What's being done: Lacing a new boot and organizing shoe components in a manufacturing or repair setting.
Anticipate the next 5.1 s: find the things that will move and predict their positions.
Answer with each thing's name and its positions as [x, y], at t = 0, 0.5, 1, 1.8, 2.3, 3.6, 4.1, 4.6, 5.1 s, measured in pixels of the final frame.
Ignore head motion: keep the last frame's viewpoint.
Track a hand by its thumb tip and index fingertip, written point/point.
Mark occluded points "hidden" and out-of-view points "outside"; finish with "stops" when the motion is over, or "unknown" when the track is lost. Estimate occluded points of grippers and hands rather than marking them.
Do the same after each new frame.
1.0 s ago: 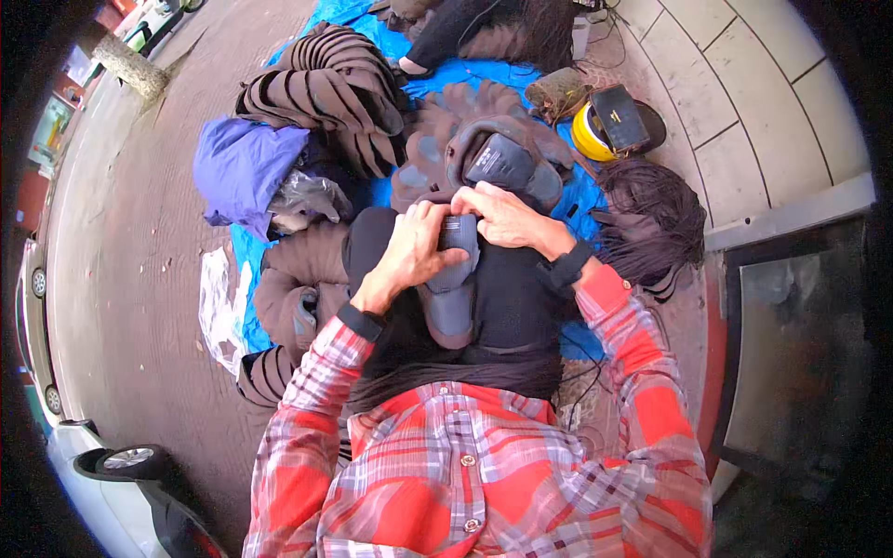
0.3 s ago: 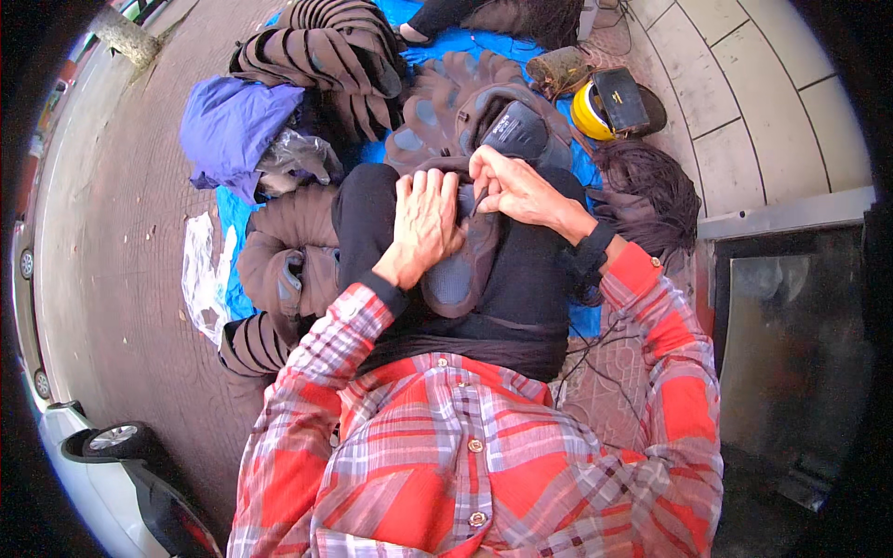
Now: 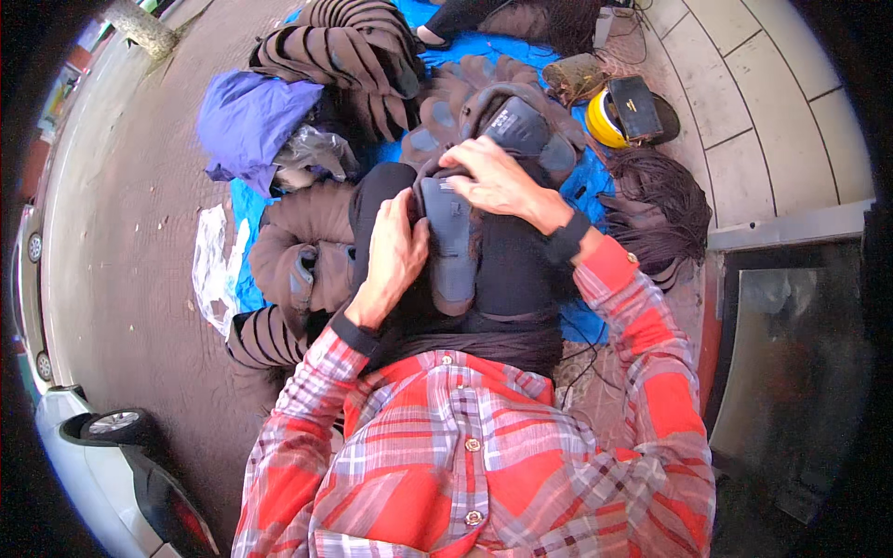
dark brown shoelace: hidden hidden hidden [536, 226] [400, 233] [443, 255] stops
left hand: [425, 223]/[410, 188] [426, 220]/[414, 194] [427, 224]/[420, 211] [530, 239]/[535, 261] [53, 301]/[57, 289] [289, 235]/[290, 216] [428, 261]/[430, 252] stops
right hand: [457, 184]/[450, 169] [419, 181]/[417, 157] [438, 217]/[432, 211] [551, 227]/[547, 233] [617, 256]/[614, 256] [495, 253]/[494, 248] [467, 257]/[469, 253] stops

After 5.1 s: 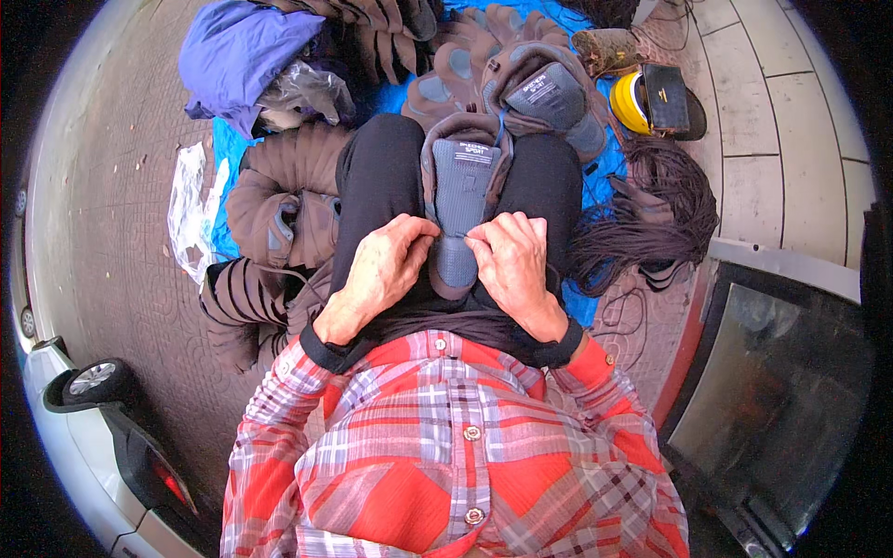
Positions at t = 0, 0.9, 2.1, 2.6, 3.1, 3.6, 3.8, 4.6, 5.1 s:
dark brown shoelace: [453, 237] [455, 236] [465, 235] [464, 238] [463, 236] [470, 235] [469, 236] [476, 234] [452, 236]
left hand: [427, 241]/[431, 231] [430, 244]/[434, 234] [454, 239]/[452, 230] [452, 240]/[451, 232] [453, 241]/[451, 229] [454, 240]/[453, 232] [454, 239]/[453, 231] [458, 239]/[462, 227] [434, 243]/[433, 225]
right hand: [474, 242]/[477, 239] [479, 245]/[471, 231] [483, 245]/[479, 236] [481, 243]/[478, 235] [486, 243]/[479, 226] [485, 248]/[486, 232] [489, 249]/[487, 238] [494, 249]/[493, 236] [482, 244]/[480, 236]

